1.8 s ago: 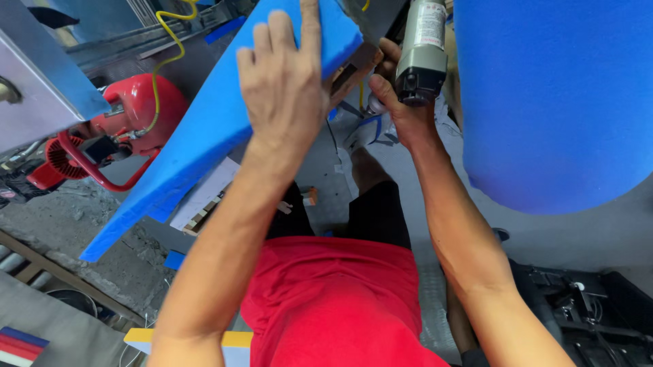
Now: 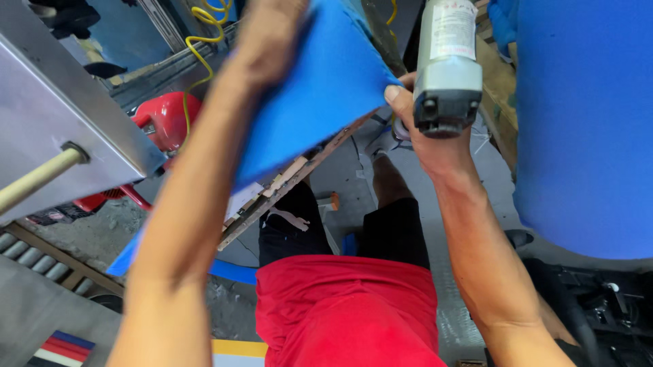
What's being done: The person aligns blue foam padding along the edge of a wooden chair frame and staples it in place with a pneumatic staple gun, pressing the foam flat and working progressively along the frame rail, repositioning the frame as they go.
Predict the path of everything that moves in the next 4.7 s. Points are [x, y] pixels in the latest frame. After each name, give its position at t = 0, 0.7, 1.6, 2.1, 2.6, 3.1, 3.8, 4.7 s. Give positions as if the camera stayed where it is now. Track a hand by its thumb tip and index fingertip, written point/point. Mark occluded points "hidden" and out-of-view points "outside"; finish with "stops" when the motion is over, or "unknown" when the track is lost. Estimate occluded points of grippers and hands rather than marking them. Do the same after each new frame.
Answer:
pneumatic staple gun: [449, 61] [473, 121] [460, 122] [450, 121] [454, 110] [455, 179] [423, 194] [415, 173]
blue foam sheet: [301, 102] [263, 124] [257, 120] [254, 119] [255, 117] [258, 113] [259, 115] [259, 110]
wooden chair frame: [286, 183] [220, 222] [231, 186] stops
left hand: outside [380, 47]/[358, 5] [366, 28]/outside [370, 30]/outside [388, 51]/[359, 8] [387, 49]/[356, 13] [385, 52]/[352, 15] [379, 56]/[348, 16]
right hand: [393, 94]/[400, 87] [421, 138]/[426, 120] [406, 139]/[415, 124] [393, 126]/[398, 124] [401, 120]/[404, 119] [421, 194]/[437, 183] [416, 206]/[436, 174] [407, 191]/[423, 167]

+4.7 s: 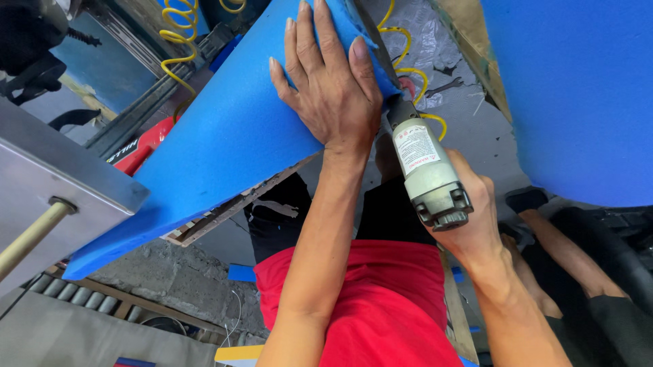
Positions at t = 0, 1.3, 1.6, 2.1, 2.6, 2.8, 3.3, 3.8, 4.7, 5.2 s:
pneumatic staple gun: [422, 161] [436, 157] [472, 141] [473, 143] [446, 158] [437, 159] [490, 185] [450, 172] [450, 168] [426, 175]
blue foam sheet: [245, 127] [236, 132] [239, 134] [237, 137] [238, 131] [238, 128] [242, 130] [236, 130] [226, 131] [244, 129]
left hand: [359, 43]/[317, 6] [361, 39]/[324, 2] [364, 40]/[340, 23] [368, 43]/[349, 32] [365, 39]/[332, 10] [364, 40]/[329, 7] [361, 41]/[328, 5] unknown
right hand: [417, 182]/[430, 153] [418, 185]/[431, 163] [440, 180]/[445, 178] [437, 181]/[444, 168] [426, 180]/[430, 175] [422, 182]/[429, 156] [443, 209]/[451, 210] [427, 204]/[434, 195] [426, 199]/[438, 176] [413, 204]/[423, 176]

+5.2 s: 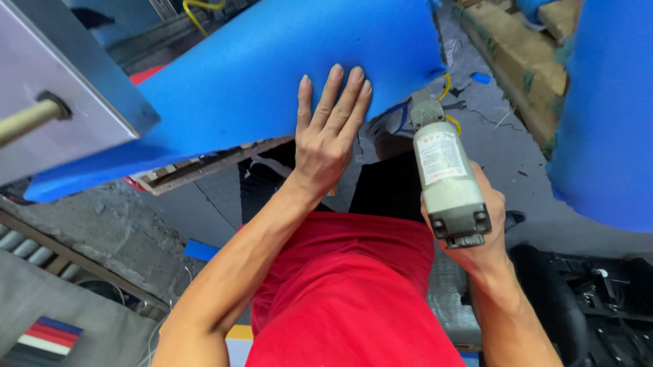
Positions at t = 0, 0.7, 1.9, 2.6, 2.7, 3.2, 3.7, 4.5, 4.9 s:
pneumatic staple gun: [444, 168] [406, 165] [404, 158] [433, 154] [432, 150] [437, 158] [430, 147] [436, 177] [388, 179]
blue foam sheet: [265, 82] [268, 85] [261, 72] [268, 70] [269, 70] [270, 70] [267, 68] [254, 89] [263, 97]
left hand: [347, 110]/[368, 82] [353, 106]/[370, 82] [352, 107]/[364, 79] [350, 106]/[362, 78] [351, 106]/[362, 79] [350, 106]/[363, 79] [352, 103]/[363, 75] [284, 113]/[303, 79] [299, 125]/[318, 102]
right hand: [424, 195]/[441, 168] [401, 190]/[413, 161] [391, 184]/[405, 163] [418, 186]/[434, 161] [417, 182]/[433, 160] [419, 191]/[436, 164] [414, 177]/[431, 157] [409, 202]/[417, 197] [378, 208]/[392, 178]

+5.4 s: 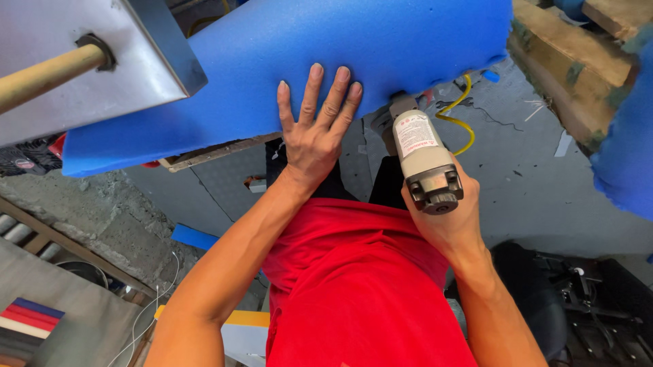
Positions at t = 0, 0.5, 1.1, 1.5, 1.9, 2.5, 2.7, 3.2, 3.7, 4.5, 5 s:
pneumatic staple gun: [420, 150] [473, 157] [433, 160] [422, 155] [420, 154] [412, 150] [417, 162] [402, 155] [396, 153] [434, 141] [477, 176]
blue foam sheet: [301, 66] [302, 39] [301, 64] [304, 63] [303, 61] [302, 54] [302, 49] [299, 50] [302, 52] [307, 47] [304, 41]
left hand: [330, 105]/[358, 82] [338, 85]/[360, 61] [360, 114]/[369, 106] [363, 106]/[372, 99] [367, 104]/[374, 99] [363, 105]/[373, 95] [363, 104]/[375, 94] [362, 103]/[371, 91] [353, 105]/[369, 88] [350, 104]/[369, 87] [304, 111]/[326, 79]
right hand: [406, 180]/[422, 155] [440, 182]/[451, 176] [413, 188]/[424, 174] [404, 185]/[419, 165] [403, 185]/[420, 163] [401, 176]/[417, 157] [402, 189]/[419, 161] [387, 186]/[403, 157] [388, 181]/[403, 163] [415, 168]/[426, 153] [448, 198]/[454, 194]

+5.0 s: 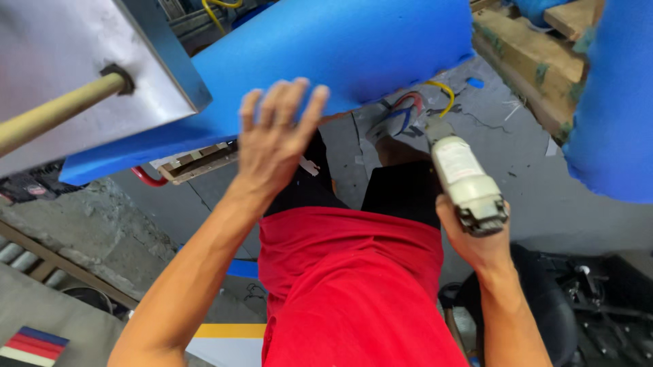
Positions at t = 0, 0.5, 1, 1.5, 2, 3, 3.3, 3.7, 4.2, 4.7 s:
pneumatic staple gun: [464, 175] [481, 157] [531, 154] [563, 148] hidden hidden hidden hidden hidden hidden
blue foam sheet: [296, 61] [288, 86] [306, 116] [297, 113] [303, 111] [311, 127] [323, 112] [337, 128] [342, 193] [383, 204]
wooden chair frame: [209, 161] [272, 144] [301, 182] [277, 184] [284, 186] [275, 204] [280, 195] [285, 201] [292, 222] [315, 226]
left hand: [299, 123]/[317, 93] [236, 135]/[243, 104] [290, 159]/[289, 145] [285, 150]/[285, 139] [297, 144]/[291, 133] [310, 151]/[300, 155] [308, 158]/[287, 175] [299, 182]/[298, 152] [281, 208]/[289, 181] [337, 210]/[327, 181]
right hand: [439, 198]/[444, 194] [446, 175]/[472, 163] [476, 166]/[478, 177] [522, 97]/[531, 108] outside [313, 27]/outside [390, 90]/[379, 36] [401, 140]/[374, 72] [402, 256]/[387, 195] [391, 239]/[351, 233]

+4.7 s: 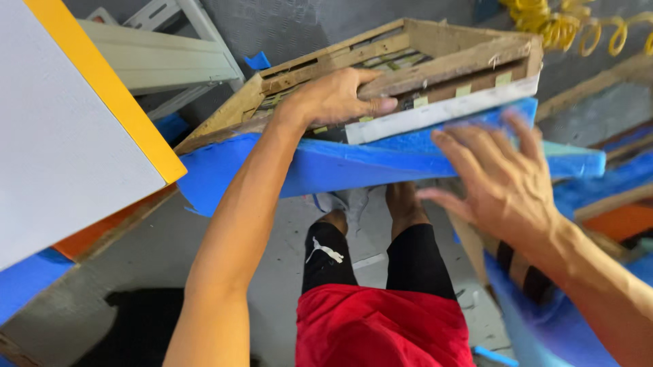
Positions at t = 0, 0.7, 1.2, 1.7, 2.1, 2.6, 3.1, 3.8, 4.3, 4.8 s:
blue foam sheet: [377, 163] [391, 121] [358, 139] [375, 167] [374, 182] [366, 156] [372, 139] [388, 132] [403, 117] [408, 115]
wooden chair frame: [367, 82] [350, 58] [337, 57] [338, 88] [344, 85] [355, 67] [378, 54] [387, 45] [410, 33] [418, 37]
left hand: [393, 109]/[388, 84] [377, 45]/[379, 75] [404, 157]/[381, 108] [489, 187]/[483, 147] [492, 205]/[494, 180] [473, 112]/[476, 105] [471, 103]/[471, 78] [483, 87]/[470, 65] [484, 88]/[469, 62] [524, 52]/[504, 34]
right hand: [427, 192]/[447, 140] [439, 85]/[450, 57] [445, 133]/[448, 94] [418, 127]/[373, 66] [425, 144]/[379, 84] [424, 13]/[390, 40] outside/[470, 7] [537, 59]/[543, 68] [532, 49]/[551, 47] [535, 47]/[549, 38]

